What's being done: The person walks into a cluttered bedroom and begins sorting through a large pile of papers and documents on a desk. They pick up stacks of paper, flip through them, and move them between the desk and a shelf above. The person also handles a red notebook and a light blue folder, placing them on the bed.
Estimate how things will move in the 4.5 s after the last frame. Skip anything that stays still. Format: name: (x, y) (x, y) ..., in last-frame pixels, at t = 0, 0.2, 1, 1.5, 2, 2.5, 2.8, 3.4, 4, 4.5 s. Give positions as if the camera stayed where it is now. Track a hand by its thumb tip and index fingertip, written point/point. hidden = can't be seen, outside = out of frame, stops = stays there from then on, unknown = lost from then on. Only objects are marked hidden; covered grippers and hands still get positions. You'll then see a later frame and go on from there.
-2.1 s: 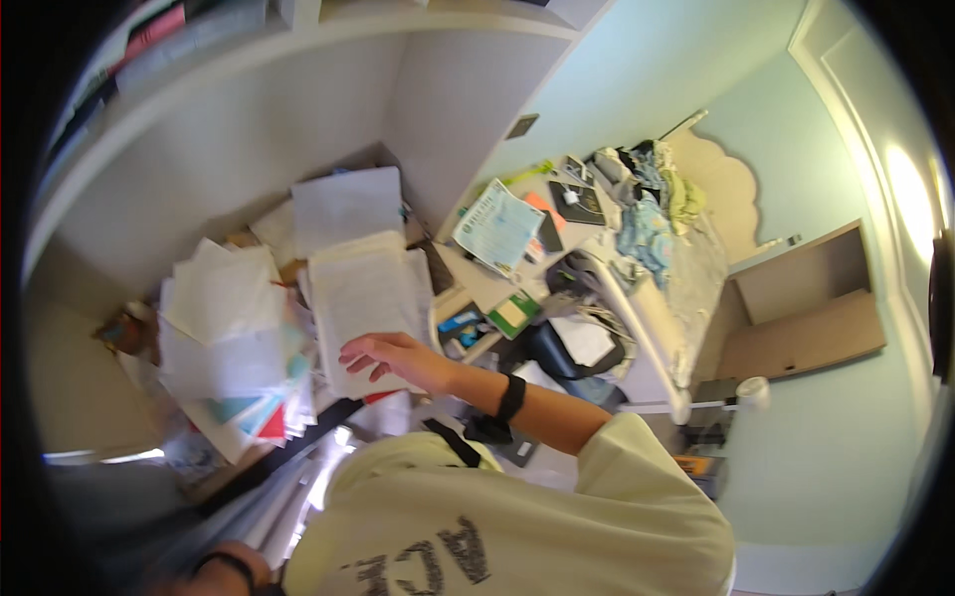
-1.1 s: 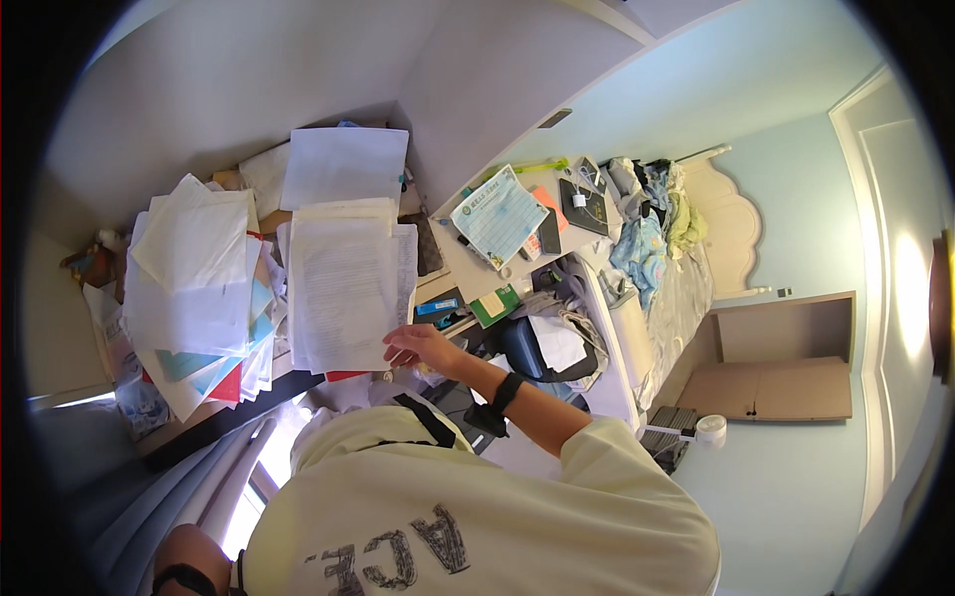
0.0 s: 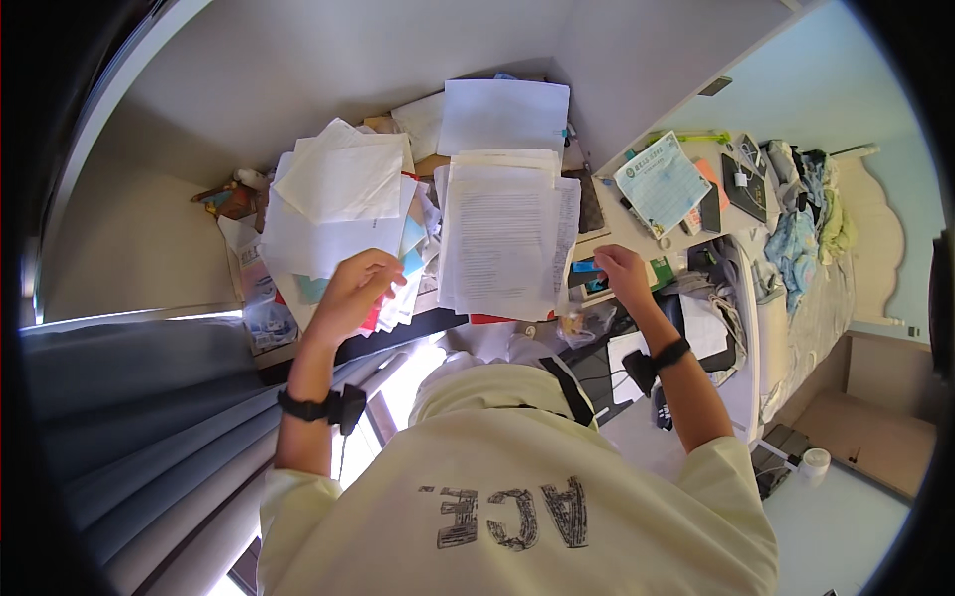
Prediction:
thick stack of printed papers: (506, 238) (506, 238) (511, 232) (514, 233) (567, 236) (519, 251) (516, 252) (509, 253) (503, 235) (504, 235)
left hand: (391, 276)/(399, 277) (408, 274)/(411, 273) (464, 279)/(439, 252) (472, 272)/(449, 253) (503, 287)/(509, 265) (480, 280)/(471, 260) (477, 275)/(473, 262) (468, 276)/(463, 262) (444, 231)/(439, 232) (425, 202)/(428, 203)
right hand: (595, 257)/(595, 256) (569, 260)/(580, 251) (555, 255)/(558, 255) (553, 252)/(562, 252) (558, 271)/(558, 255) (553, 276)/(547, 264) (551, 279)/(547, 269) (548, 276)/(545, 266) (541, 251)/(534, 238) (562, 235)/(570, 243)

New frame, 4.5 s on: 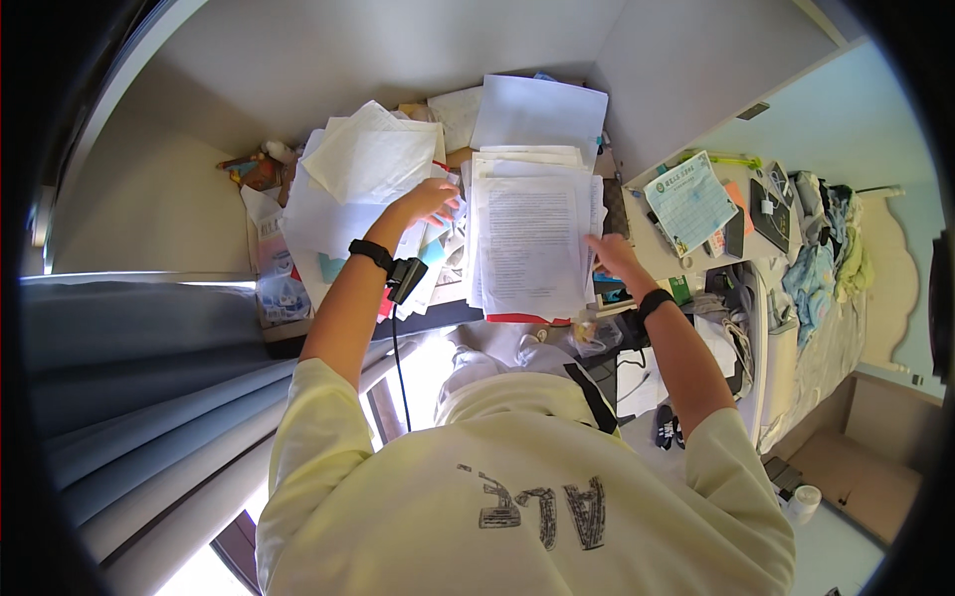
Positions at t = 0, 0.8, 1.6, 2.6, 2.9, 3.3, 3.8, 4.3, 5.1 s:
thick stack of printed papers: (531, 235) (539, 293) stops
sheaf of white pages with printed poem: (336, 223) (336, 223) (334, 229) (370, 250) (368, 230) (367, 228) (423, 230) (467, 225) (570, 181)
bunch of creased cream lined sheets: (375, 155) (375, 155) (368, 158) (374, 191) (326, 162) (301, 164) (346, 190) (350, 202) (350, 202)
left hand: (456, 193)/(458, 194) (360, 108)/(362, 110) (319, 209)/(313, 206) (372, 180)/(362, 161) (306, 160)/(302, 144) (279, 171)/(281, 159) (318, 186)/(318, 170) (457, 207)/(457, 196) (499, 196)/(495, 180)
right hand: (588, 243)/(595, 252) (639, 89)/(635, 93) (441, 178)/(458, 169) (442, 184)/(458, 182) (453, 174)/(466, 179) (458, 167)/(467, 164) (500, 149)/(507, 147) (504, 150)/(508, 151) (582, 240)/(590, 222)

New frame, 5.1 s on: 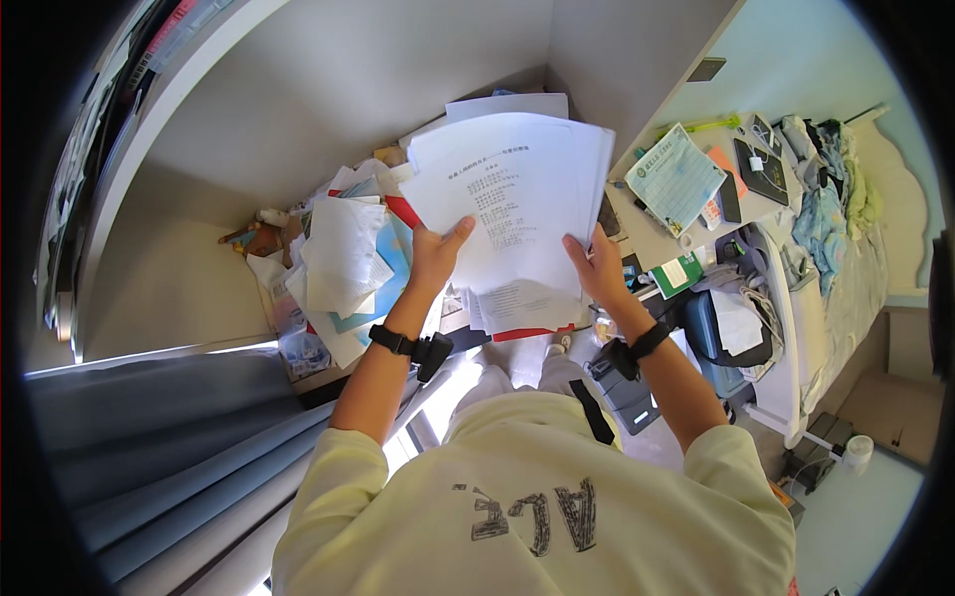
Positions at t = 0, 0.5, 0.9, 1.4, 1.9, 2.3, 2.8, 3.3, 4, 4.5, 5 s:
thick stack of printed papers: (522, 308) (522, 308) (522, 308) (522, 308) (522, 308) (522, 308) hidden hidden (520, 242) (599, 214) (506, 265)
sheaf of white pages with printed poem: (510, 201) (519, 217) (522, 226) (515, 208) (496, 245) (518, 256) (511, 253) (499, 254) (532, 262) (604, 217) (539, 262)
left hand: (473, 222)/(468, 206) (483, 222)/(473, 203) (483, 227)/(469, 206) (468, 220)/(468, 204) (462, 234)/(487, 233) (467, 248)/(478, 260) (451, 240)/(452, 253) (466, 254)/(456, 226) (502, 277)/(485, 264) (568, 295)/(569, 268) (515, 267)/(500, 242)
right hand: (564, 245)/(571, 225) (567, 246)/(571, 227) (572, 248)/(577, 231) (573, 226)/(571, 215) (546, 252)/(532, 244) (545, 287)/(531, 280) (552, 268)/(536, 260) (574, 258)/(571, 246) (579, 270)/(581, 264) (604, 252)/(598, 239) (593, 258)/(596, 248)

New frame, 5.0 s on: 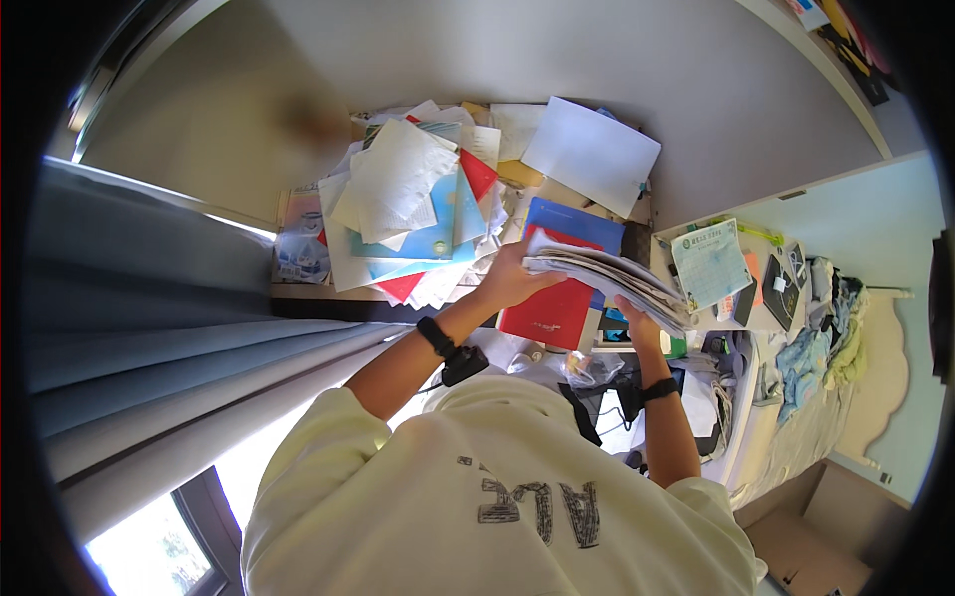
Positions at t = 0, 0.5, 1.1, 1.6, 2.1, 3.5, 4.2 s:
thick stack of printed papers: (609, 274) (538, 267) (384, 203) stops
sheaf of white pages with printed poem: (600, 280) (570, 261) (538, 241) stops
bunch of creased cream lined sheets: (394, 182) (388, 178) (406, 182) (421, 204) (434, 207) (551, 223) (478, 217)
bundle of booklets with dark green patterned cover: hidden hidden (403, 137) (403, 137) (409, 144) (541, 155) (479, 135)
printed text booklet: hidden hidden hidden hidden hidden (418, 204) (392, 223)
left hand: (561, 273)/(555, 244) (443, 207)/(424, 187) (385, 196)/(362, 189) (400, 223)/(394, 212) (384, 223)/(365, 214) (396, 250)/(360, 227) (380, 270)/(361, 267)
right hand: (619, 296)/(622, 288) (602, 279)/(609, 275) (549, 237)/(552, 227) (461, 222)/(468, 225) (469, 221)/(484, 214) (589, 255)/(590, 234) (529, 242)/(526, 214)

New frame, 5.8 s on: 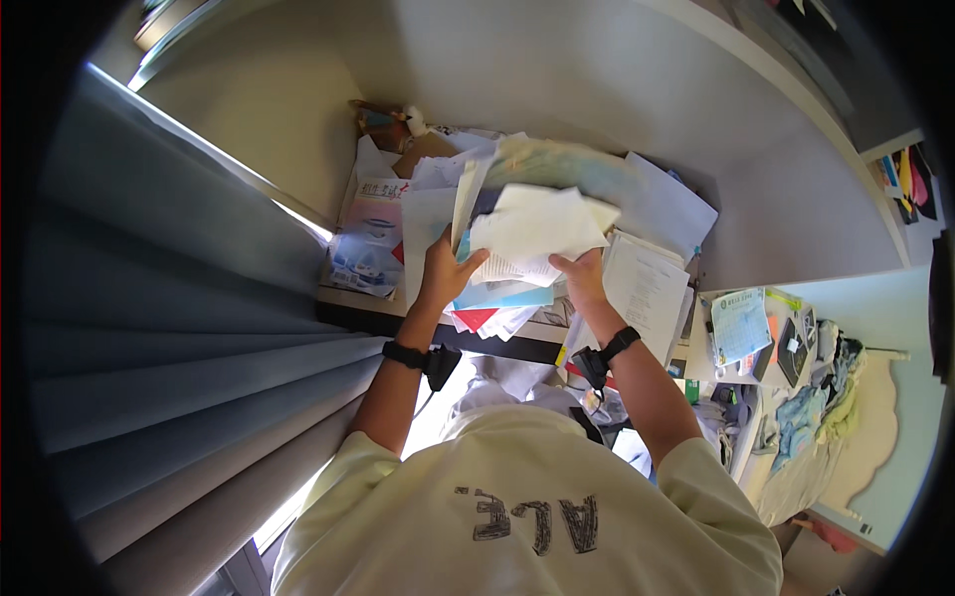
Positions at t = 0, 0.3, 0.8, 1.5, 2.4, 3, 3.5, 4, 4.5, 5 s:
bunch of creased cream lined sheets: (534, 235) (526, 274) (624, 286) (662, 312) (491, 241) (474, 272) stops
bundle of booklets with dark green patterned cover: (552, 176) (539, 248) (640, 220) (687, 254) (511, 142) (498, 197) stops
printed text booklet: (469, 194) (519, 261) hidden hidden hidden hidden hidden hidden hidden hidden
light blue and white folder: (433, 238) (433, 238) (462, 254) (443, 217) (327, 124) (579, 265) (648, 347) (701, 401) (725, 413) (709, 403)
light blue booklet with printed table: hidden (504, 223) (502, 254) (497, 241) hidden hidden hidden (547, 264) stops
left hand: (489, 256)/(470, 226) (488, 268)/(480, 246) (423, 246)/(386, 231) (399, 217)/(385, 214) (303, 234)/(294, 239) (484, 310)/(484, 318) (556, 405)/(595, 376) (615, 438)/(649, 369) (651, 428)/(669, 380) (652, 380)/(653, 348)
right hand: (548, 262)/(557, 235) (542, 271)/(551, 249) (648, 304)/(657, 288) (684, 329)/(689, 315) (522, 231)/(518, 212) (632, 247)/(596, 237) (688, 349)/(678, 334) (721, 393)/(719, 374) (727, 418)/(726, 394) (744, 413)/(728, 389)

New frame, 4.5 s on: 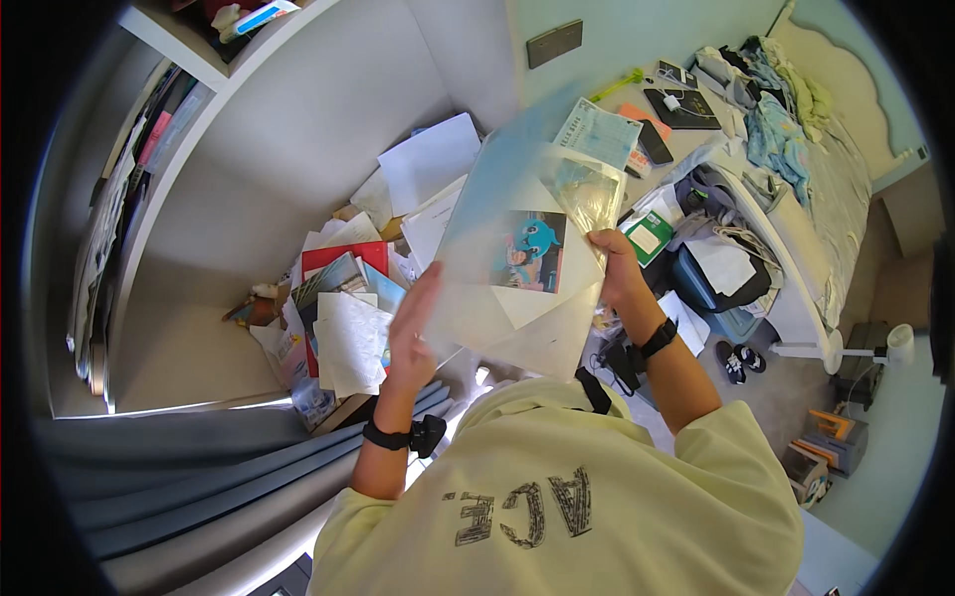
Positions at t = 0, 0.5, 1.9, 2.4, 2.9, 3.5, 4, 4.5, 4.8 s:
light blue and white folder: (522, 253) (516, 259) (462, 263) (452, 272) (468, 320) (595, 326) (649, 407) (677, 417) (702, 397)
left hand: (427, 345)/(442, 289) (448, 299)/(439, 275) (393, 252)/(430, 251) (371, 264)/(392, 267) (401, 366)/(421, 374) (405, 405)/(406, 396) (441, 402)/(440, 405) (453, 419)/(450, 425) (489, 407)/(486, 422)
right hand: (595, 239)/(571, 224) (608, 215)/(569, 217) (506, 241)/(497, 239) (516, 244)/(505, 241) (517, 301)/(503, 285) (637, 347)/(631, 332) (674, 429)/(672, 422) (695, 430)/(694, 425) (715, 413)/(712, 407)

